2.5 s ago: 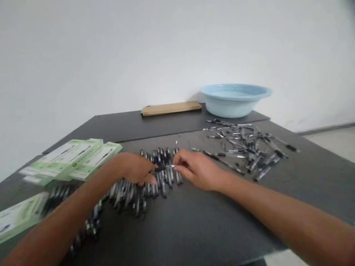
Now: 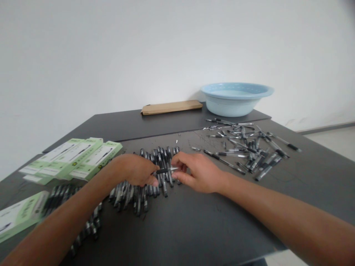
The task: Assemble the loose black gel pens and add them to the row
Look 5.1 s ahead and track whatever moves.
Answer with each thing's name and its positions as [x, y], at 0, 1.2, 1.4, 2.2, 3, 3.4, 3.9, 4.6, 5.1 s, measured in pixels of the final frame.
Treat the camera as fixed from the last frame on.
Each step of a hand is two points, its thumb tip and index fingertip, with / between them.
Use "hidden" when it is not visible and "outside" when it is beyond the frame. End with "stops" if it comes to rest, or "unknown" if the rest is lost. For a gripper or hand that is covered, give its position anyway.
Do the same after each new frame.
right hand: [174, 176]/[174, 168] [177, 179]/[173, 173] [176, 176]/[173, 172] [175, 176]/[175, 169] [172, 180]/[174, 171] [172, 179]/[177, 176] [171, 179]/[177, 176] [170, 177]/[177, 176] [171, 180]/[179, 181]

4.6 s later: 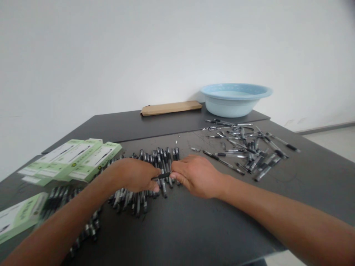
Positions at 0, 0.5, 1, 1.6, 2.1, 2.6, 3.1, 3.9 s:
black gel pen: [160, 177] [159, 179] [158, 177] [153, 171] [152, 165] [154, 166] [155, 167] [159, 169]
clear pen cap with black clip: hidden hidden hidden hidden hidden hidden [190, 145] [178, 163]
left hand: [156, 189]/[158, 179] [155, 191]/[157, 183] [153, 189]/[157, 180] [151, 181]/[154, 168] [151, 175]/[153, 158] [153, 177]/[156, 161] [154, 178]/[157, 163] [154, 182]/[158, 168]
right hand: [170, 178]/[177, 177] [171, 181]/[179, 182] [170, 180]/[174, 178] [179, 163]/[175, 152] [221, 125]/[221, 127] [220, 145]/[221, 143] [189, 148]/[190, 144] [176, 168]/[178, 163]

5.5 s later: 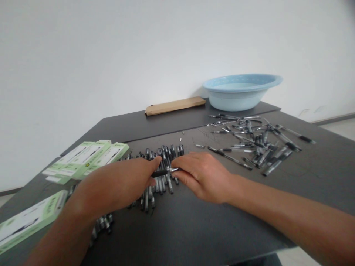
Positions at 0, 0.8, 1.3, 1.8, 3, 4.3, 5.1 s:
black gel pen: [158, 173] [168, 164] [176, 150] [184, 164] [185, 167] hidden [181, 161]
clear pen cap with black clip: [174, 170] [179, 161] [185, 145] [181, 149] [183, 151] hidden [179, 148]
right hand: [174, 176]/[173, 173] [178, 166]/[176, 163] [187, 149]/[184, 148] [184, 152]/[180, 141] [188, 157]/[185, 155] [175, 173]/[175, 159] [187, 151]/[186, 145]

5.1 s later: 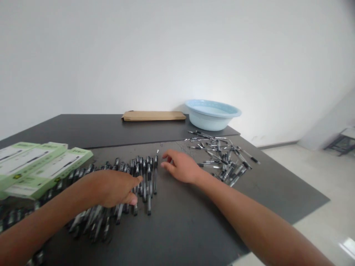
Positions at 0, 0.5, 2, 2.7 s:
left hand: [133, 199]/[141, 181] [129, 195]/[138, 171] [132, 198]/[141, 176] [130, 198]/[140, 178]
right hand: [163, 165]/[164, 159] [218, 134]/[219, 136] [220, 143]/[224, 147] [221, 143]/[223, 144]

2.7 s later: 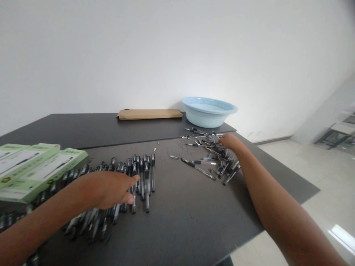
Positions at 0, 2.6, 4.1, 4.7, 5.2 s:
clear pen barrel with black grip: hidden [138, 165] hidden [132, 182] [131, 182]
right hand: [217, 140]/[219, 140] [151, 168]/[143, 160] [227, 145]/[223, 145] [230, 142]/[226, 141] [229, 141]/[226, 140]

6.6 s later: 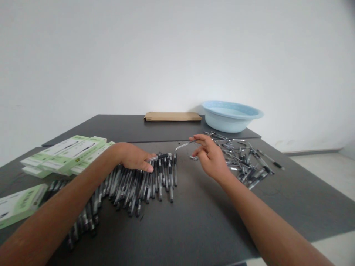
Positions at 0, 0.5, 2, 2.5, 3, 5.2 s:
thin gel ink refill: [189, 143] [185, 147] [183, 148] stops
left hand: [152, 169]/[155, 155] [153, 172]/[157, 162] unknown
right hand: [200, 152]/[195, 138] [196, 156]/[190, 142] [194, 158]/[187, 143] [193, 158]/[187, 143] [192, 157]/[186, 143] [187, 164]/[179, 148]

